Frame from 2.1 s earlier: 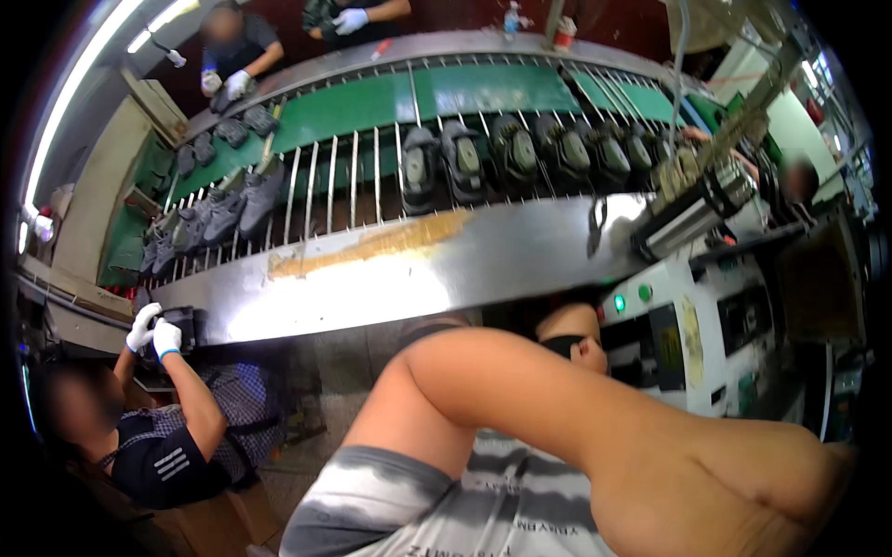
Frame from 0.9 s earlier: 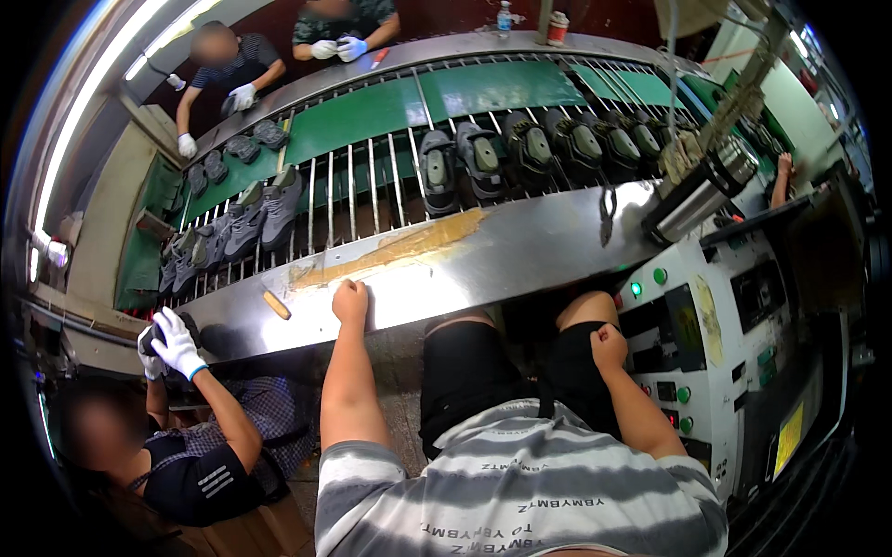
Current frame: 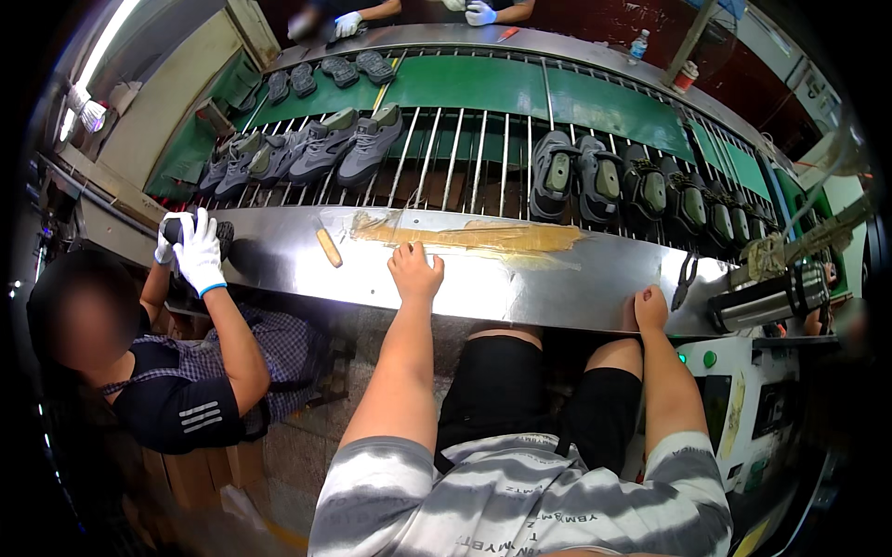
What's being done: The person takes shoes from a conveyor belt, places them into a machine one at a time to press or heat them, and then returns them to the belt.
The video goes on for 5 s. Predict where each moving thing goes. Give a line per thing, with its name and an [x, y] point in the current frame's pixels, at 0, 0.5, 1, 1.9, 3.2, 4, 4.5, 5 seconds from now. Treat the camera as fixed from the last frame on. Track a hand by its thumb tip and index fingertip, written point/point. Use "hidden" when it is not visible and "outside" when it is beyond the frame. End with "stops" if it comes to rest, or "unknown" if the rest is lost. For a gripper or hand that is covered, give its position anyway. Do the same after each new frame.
grey sneaker on a green last: hidden [230, 276] [230, 276] [230, 276] [488, 220] [728, 501] [775, 471] [785, 406]
left hand: [433, 257]/[419, 249] [428, 255]/[416, 250] [422, 255]/[411, 251] [424, 253]/[414, 240] [483, 242]/[485, 217] [671, 469]/[677, 462] [668, 385]/[666, 390] [650, 380]/[645, 379]
right hand: [641, 292]/[645, 297] [643, 289]/[647, 298] [641, 289]/[645, 298] [638, 290]/[641, 296] [618, 289]/[623, 288] [718, 515]/[727, 484] [766, 471]/[769, 468] [792, 394]/[796, 413]

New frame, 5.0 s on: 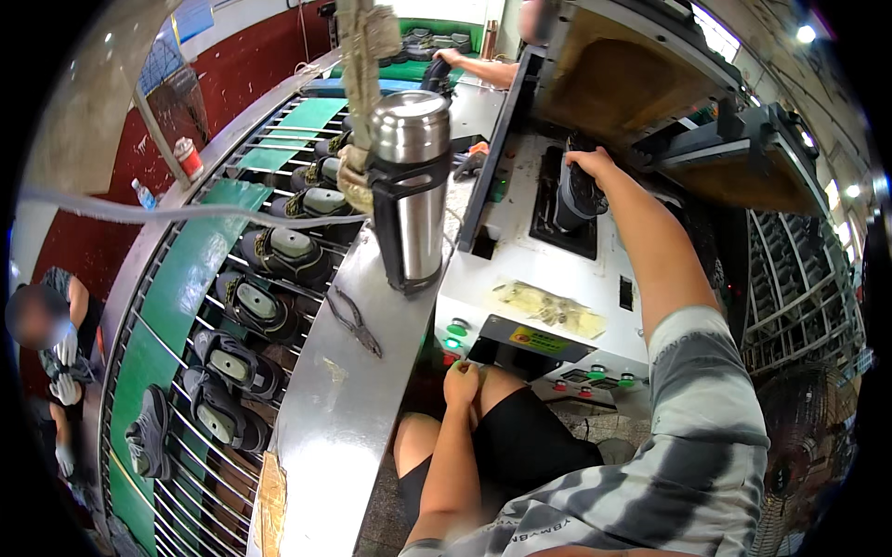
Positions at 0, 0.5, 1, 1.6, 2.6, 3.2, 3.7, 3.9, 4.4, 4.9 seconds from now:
grey sneaker on a green last: [696, 246] [696, 246] [696, 246] [696, 246] [681, 250] [727, 305] [347, 517] [255, 503] [203, 456] [206, 452]
left hand: [470, 366]/[468, 366] [473, 368]/[473, 368] [469, 363]/[470, 365] [453, 367]/[439, 351] [439, 450]/[438, 440] [466, 486]/[463, 469] outside/[351, 520] [277, 545]/[264, 522] [218, 465]/[193, 465] [157, 460]/[129, 458]
right hand: [569, 163]/[595, 155] [550, 183]/[579, 170] [552, 209]/[574, 180] [583, 218]/[592, 196] [686, 232]/[694, 235] [704, 312]/[703, 307] [458, 547]/[427, 512] [412, 533]/[391, 516] [337, 499]/[335, 493] [320, 509]/[321, 505]

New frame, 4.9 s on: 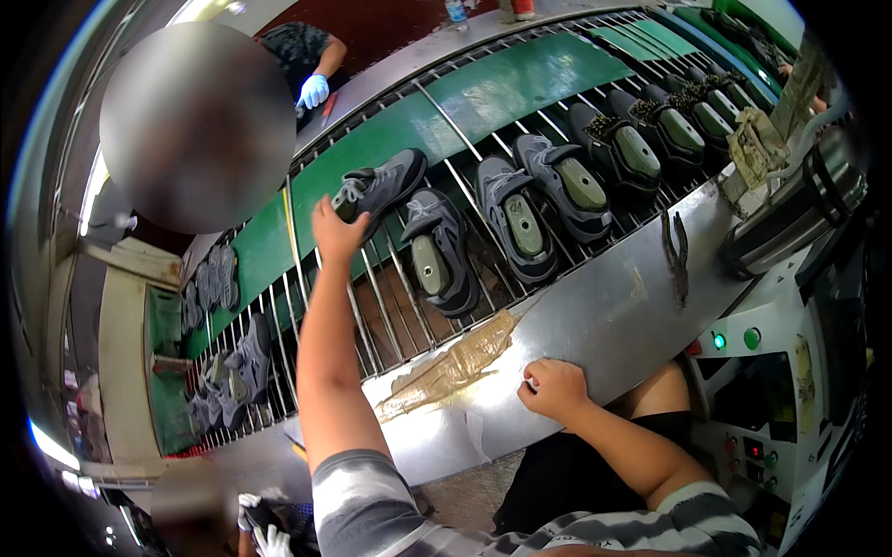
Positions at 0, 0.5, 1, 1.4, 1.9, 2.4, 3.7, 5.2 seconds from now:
grey sneaker on a green last: [379, 189] [385, 201] [369, 398] [537, 483] [653, 508] [629, 502] hidden hidden
left hand: [367, 216]/[331, 195] [378, 221]/[351, 215] [345, 423]/[345, 415] [502, 528]/[499, 512] [617, 539]/[619, 531] [652, 487]/[652, 484] [699, 456]/[695, 451] [540, 401]/[543, 400]
right hand: [529, 382]/[534, 380] [527, 385]/[532, 381] [518, 399]/[524, 369] [567, 493]/[536, 476] [686, 505]/[646, 505] [658, 504]/[622, 504] unknown

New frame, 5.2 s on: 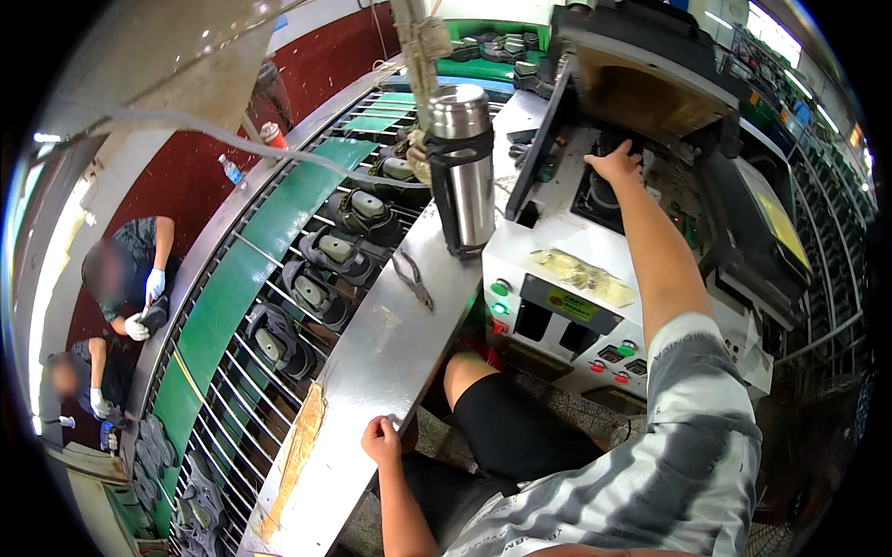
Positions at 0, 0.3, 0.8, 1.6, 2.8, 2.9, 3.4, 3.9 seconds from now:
grey sneaker on a green last: [610, 174] [626, 153] [605, 255] [248, 400] [253, 380] [253, 380] [253, 380] [251, 365]
grey sneaker on a green last: [279, 341] [279, 341] [279, 341] [279, 341] [279, 333] [287, 327] [283, 328] [291, 325]
left hand: [380, 421]/[384, 419] [389, 420]/[390, 419] [433, 409]/[425, 387] [256, 416]/[247, 409] [283, 333]/[263, 336] [290, 327]/[268, 331] [287, 336]/[267, 334] [271, 363]/[267, 355]
right hand: [592, 160]/[630, 141] [604, 169]/[653, 161] [580, 293]/[584, 270] [568, 405]/[569, 399] [580, 427]/[588, 427] [583, 429]/[591, 430] [588, 421]/[593, 418] [592, 414]/[598, 411]

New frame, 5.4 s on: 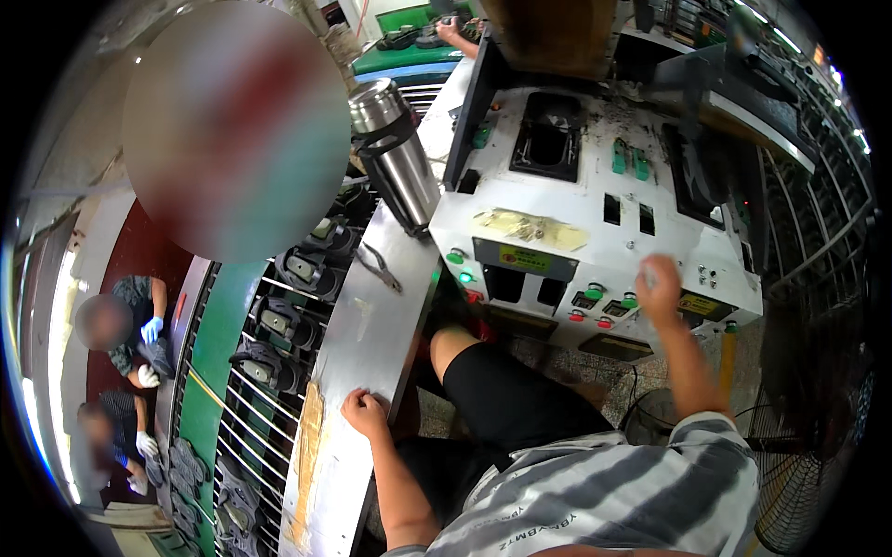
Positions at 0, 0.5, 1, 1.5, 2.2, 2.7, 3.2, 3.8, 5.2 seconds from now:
grey sneaker on a green last: [708, 167] [705, 162] [736, 198] [343, 390] [258, 447] [252, 405] stops
grey sneaker on a green last: hidden hidden [206, 379] [206, 379] [206, 379] [206, 379] [206, 379] [211, 379] [418, 417]
left hand: [363, 398]/[364, 392] [363, 399]/[363, 394] [411, 386]/[402, 380] [350, 436]/[351, 394] [275, 472]/[270, 466] [269, 407]/[259, 410] [217, 410]/[209, 422] [215, 395]/[205, 405] [403, 470]/[412, 442]
right hand: [642, 273]/[644, 265] [698, 160]/[724, 147] [726, 209]/[746, 207] [413, 391]/[384, 364] [424, 360]/[420, 356] [327, 379]/[328, 375] [325, 383]/[329, 379] [326, 388]/[328, 385] outside

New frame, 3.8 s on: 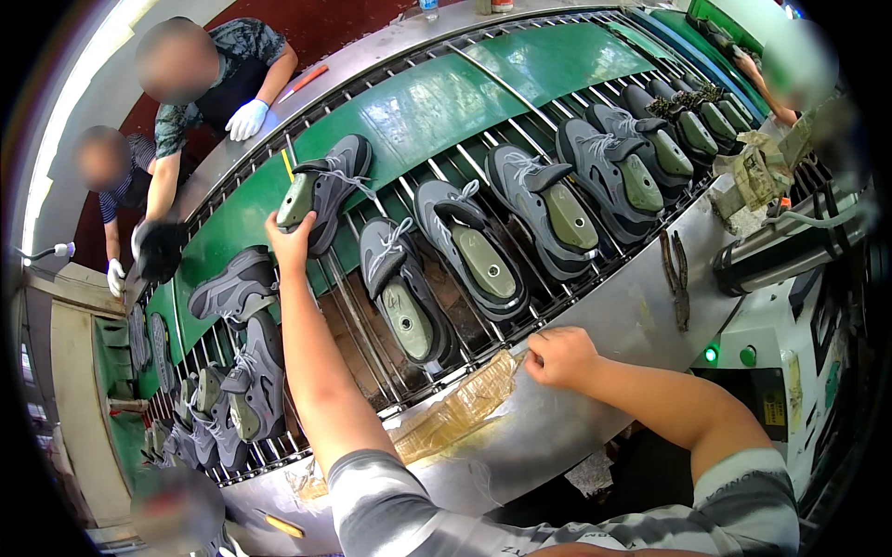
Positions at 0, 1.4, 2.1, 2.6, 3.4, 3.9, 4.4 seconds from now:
grey sneaker on a green last: [328, 191] [658, 494] [808, 474] hidden hidden hidden hidden
left hand: [312, 213]/[282, 214] [594, 533]/[603, 495] [774, 514]/[781, 473] [706, 437]/[706, 442] [704, 444]/[701, 442] [743, 480]/[744, 475] [446, 486]/[446, 489]

